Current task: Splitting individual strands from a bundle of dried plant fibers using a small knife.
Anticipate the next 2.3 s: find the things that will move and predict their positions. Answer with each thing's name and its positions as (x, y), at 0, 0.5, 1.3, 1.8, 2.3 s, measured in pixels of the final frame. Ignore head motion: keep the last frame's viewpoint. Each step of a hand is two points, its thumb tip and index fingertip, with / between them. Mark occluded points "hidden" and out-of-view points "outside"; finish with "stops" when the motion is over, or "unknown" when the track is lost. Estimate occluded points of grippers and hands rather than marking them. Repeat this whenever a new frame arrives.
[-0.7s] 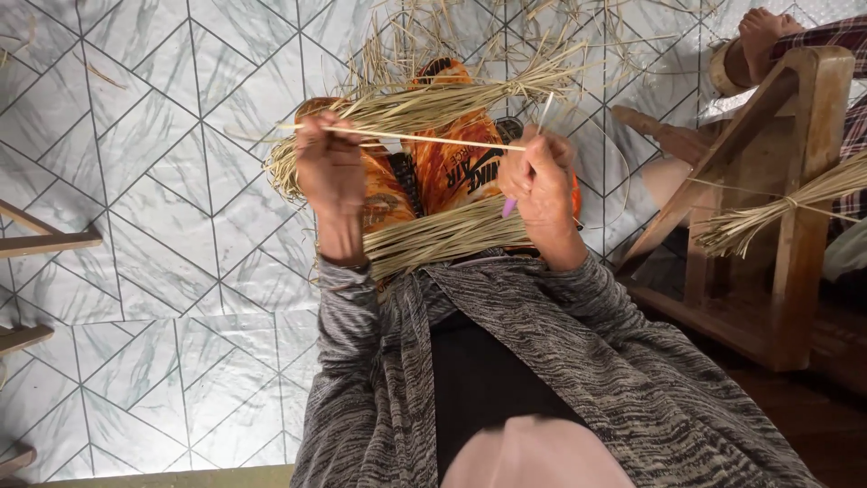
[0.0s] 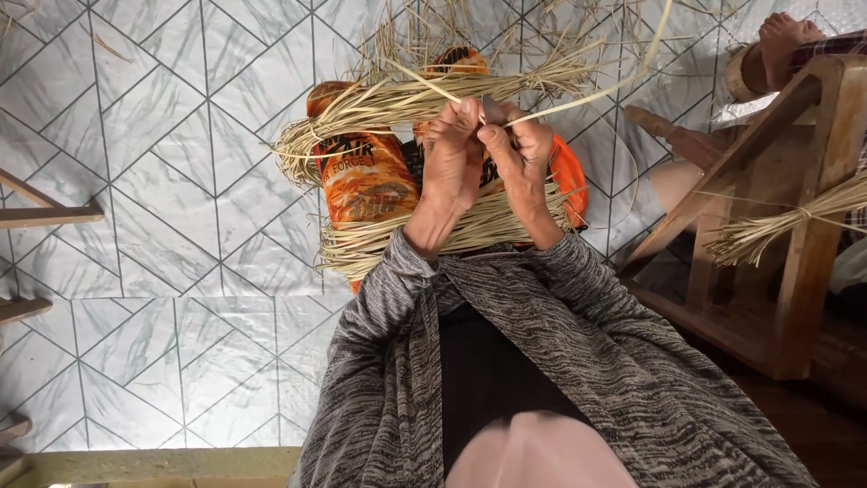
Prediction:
small knife with purple handle: (503, 123) (524, 155) (600, 106) (718, 97) (782, 93)
single dried fiber strand: (522, 119) (452, 130) (533, 126) (575, 156) (507, 128)
left hand: (453, 99)/(464, 100) (345, 48)/(352, 58) (485, 163)/(504, 157) (329, 213)/(337, 224) (230, 241)/(238, 257)
right hand: (480, 129)/(478, 120) (509, 170)/(512, 178) (562, 90)/(562, 92) unknown

